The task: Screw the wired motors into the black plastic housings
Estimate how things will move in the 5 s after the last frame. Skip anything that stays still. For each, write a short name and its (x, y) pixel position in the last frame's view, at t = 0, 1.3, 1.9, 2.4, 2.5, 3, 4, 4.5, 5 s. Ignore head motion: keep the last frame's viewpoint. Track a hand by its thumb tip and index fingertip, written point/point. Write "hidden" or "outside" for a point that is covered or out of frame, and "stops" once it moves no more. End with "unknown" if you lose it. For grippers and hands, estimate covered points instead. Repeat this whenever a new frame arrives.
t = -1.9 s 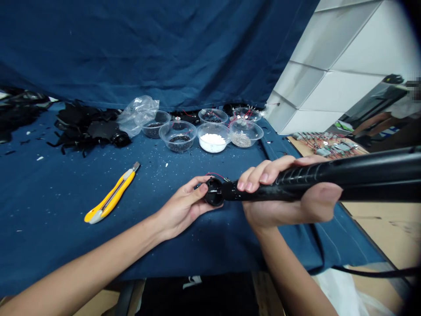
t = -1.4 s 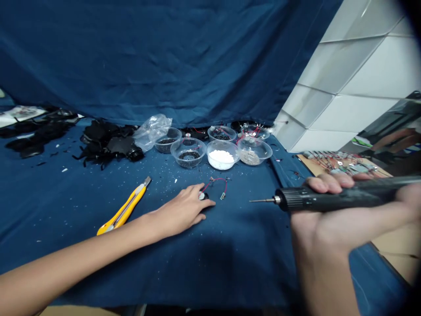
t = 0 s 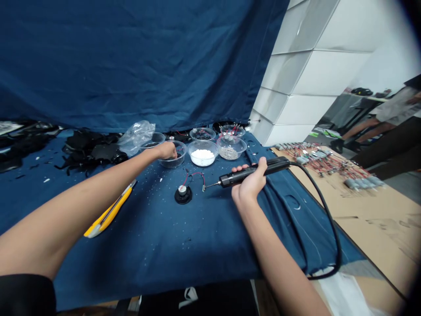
black corded electric screwdriver: (251, 173) (239, 178) (238, 178) (237, 180) (238, 179) (240, 179) (260, 173) (246, 175) (243, 172)
round black housing with wired motor: (183, 194) (183, 194) (183, 194) (183, 194) (183, 194) (183, 194) (193, 190) (191, 194) (193, 197)
left hand: (175, 159)/(175, 159) (200, 191)/(197, 191) (201, 190)/(197, 191) (196, 192)/(199, 191) (196, 191)/(197, 190) (195, 195)/(197, 190) (190, 185)/(200, 183) (190, 188)/(199, 187) (191, 189)/(200, 191)
right hand: (264, 157)/(255, 165) (250, 163)/(243, 172) (250, 163)/(242, 172) (250, 164)/(242, 172) (249, 164)/(242, 172) (254, 164)/(245, 172) (271, 167)/(255, 164) (253, 175)/(249, 168) (247, 174)/(241, 166)

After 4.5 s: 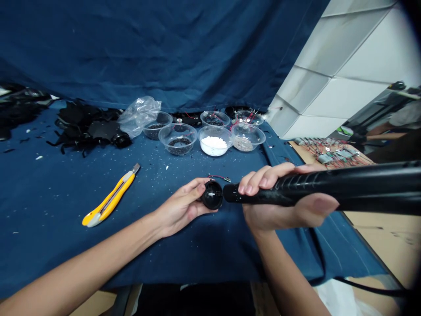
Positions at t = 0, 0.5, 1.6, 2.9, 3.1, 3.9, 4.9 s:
black corded electric screwdriver: (316, 188) (317, 182) (248, 163) stops
round black housing with wired motor: (212, 195) (213, 199) (211, 207) (193, 179) (192, 177) (195, 178) (195, 174)
left hand: (206, 184)/(214, 182) (206, 184)/(215, 187) (211, 219)/(223, 212) (192, 189)/(200, 169) (197, 188)/(196, 168) (196, 191)/(204, 175) (183, 150)/(187, 146)
right hand: (332, 190)/(303, 173) (326, 188)/(294, 169) (238, 167)/(240, 164) (210, 178)/(208, 154) (207, 175)/(198, 164) (198, 180)/(195, 174) (197, 179)/(193, 177)

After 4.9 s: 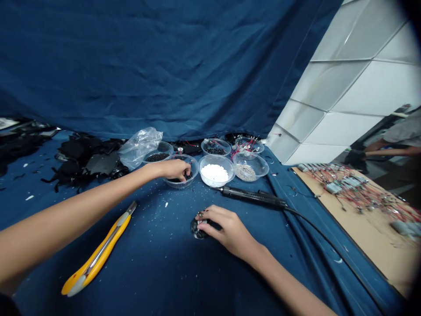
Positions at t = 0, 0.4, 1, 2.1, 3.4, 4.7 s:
round black housing with wired motor: (199, 227) (199, 229) (200, 226) (199, 236) (202, 235) (203, 234)
left hand: (185, 183)/(189, 178) (201, 148)/(196, 151) (215, 154)/(216, 152) (179, 223)/(183, 217) (199, 245)/(203, 242) (199, 242)/(199, 238)
right hand: (200, 228)/(196, 223) (200, 229)/(197, 223) (201, 230)/(196, 223) (201, 231)/(197, 227) (204, 229)/(198, 220) (208, 226)/(206, 207)

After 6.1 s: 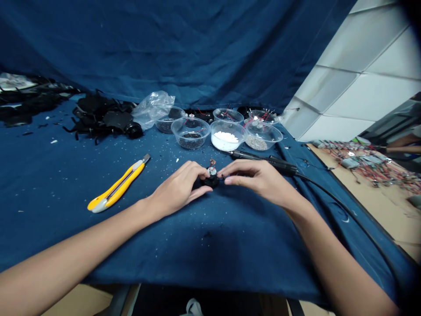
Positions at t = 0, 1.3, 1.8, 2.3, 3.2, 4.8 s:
left hand: (211, 190)/(209, 178) (207, 193)/(210, 191) (208, 189)/(215, 185) (205, 184)/(205, 182) (201, 185)/(205, 185) (198, 186)/(207, 184)
right hand: (226, 181)/(220, 177) (214, 173)/(209, 170) (215, 178)/(214, 169) (214, 184)/(211, 183) (212, 183)/(208, 183) (264, 158)/(256, 168)

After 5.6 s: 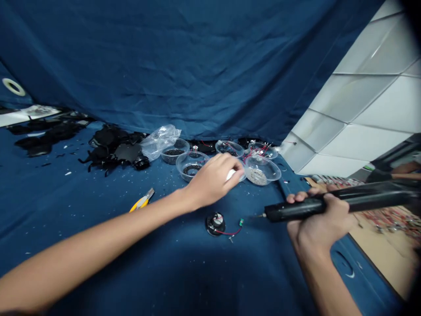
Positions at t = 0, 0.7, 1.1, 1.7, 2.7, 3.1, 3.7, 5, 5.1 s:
black corded electric screwdriver: (326, 204) (310, 209) (310, 211) (270, 210) (264, 211) (265, 212) (270, 213) (290, 211) (293, 210)
right hand: (319, 193)/(327, 188) (307, 195)/(314, 197) (311, 198)/(316, 202) (273, 199)/(278, 203) (267, 200)/(270, 204) (265, 202)/(270, 206) (270, 201)/(274, 206) (280, 200)/(289, 206) (278, 200)/(289, 204)

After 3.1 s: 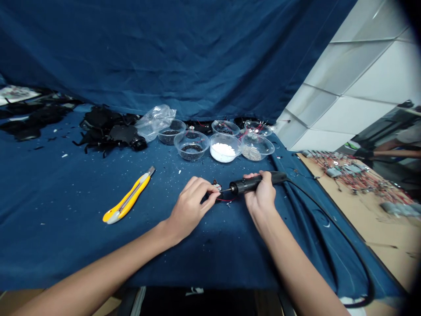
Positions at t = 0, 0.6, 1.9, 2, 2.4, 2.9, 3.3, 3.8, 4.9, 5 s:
black corded electric screwdriver: (258, 182) (262, 182) (278, 175) (280, 174) (269, 166) (284, 168) (281, 168) stops
left hand: (216, 194)/(218, 194) (212, 199)/(214, 197) (216, 199)/(217, 196) (216, 199)/(217, 196) (216, 199)/(218, 196) (219, 204)/(218, 196) (220, 203)/(217, 200) (218, 201)/(216, 199) stops
right hand: (259, 171)/(262, 175) (263, 171)/(266, 174) (271, 165)/(279, 170) (270, 163)/(279, 167) (240, 166)/(257, 160) (274, 158)/(283, 160) (272, 158)/(279, 161) (273, 157)/(280, 162) (274, 160)/(281, 165) (275, 160)/(280, 166)

